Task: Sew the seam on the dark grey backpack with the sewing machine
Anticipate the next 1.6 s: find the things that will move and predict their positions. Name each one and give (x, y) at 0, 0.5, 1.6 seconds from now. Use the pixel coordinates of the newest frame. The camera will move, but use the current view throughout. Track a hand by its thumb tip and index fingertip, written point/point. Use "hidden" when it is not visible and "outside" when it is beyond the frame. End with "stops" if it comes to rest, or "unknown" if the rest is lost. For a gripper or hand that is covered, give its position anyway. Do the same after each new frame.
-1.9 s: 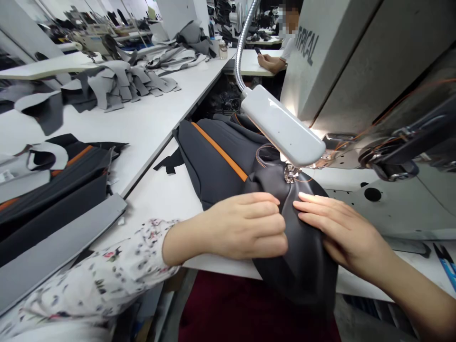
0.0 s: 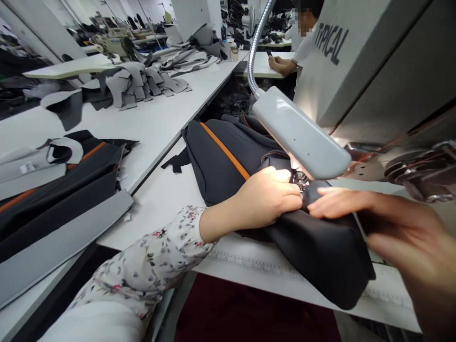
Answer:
dark grey backpack with orange stripe: (274, 195) (260, 189) (259, 189)
left hand: (288, 197)/(293, 206) (287, 238)/(290, 224) (289, 221)/(287, 224)
right hand: (337, 217)/(320, 207) (311, 248)/(297, 240) (319, 247)/(298, 232)

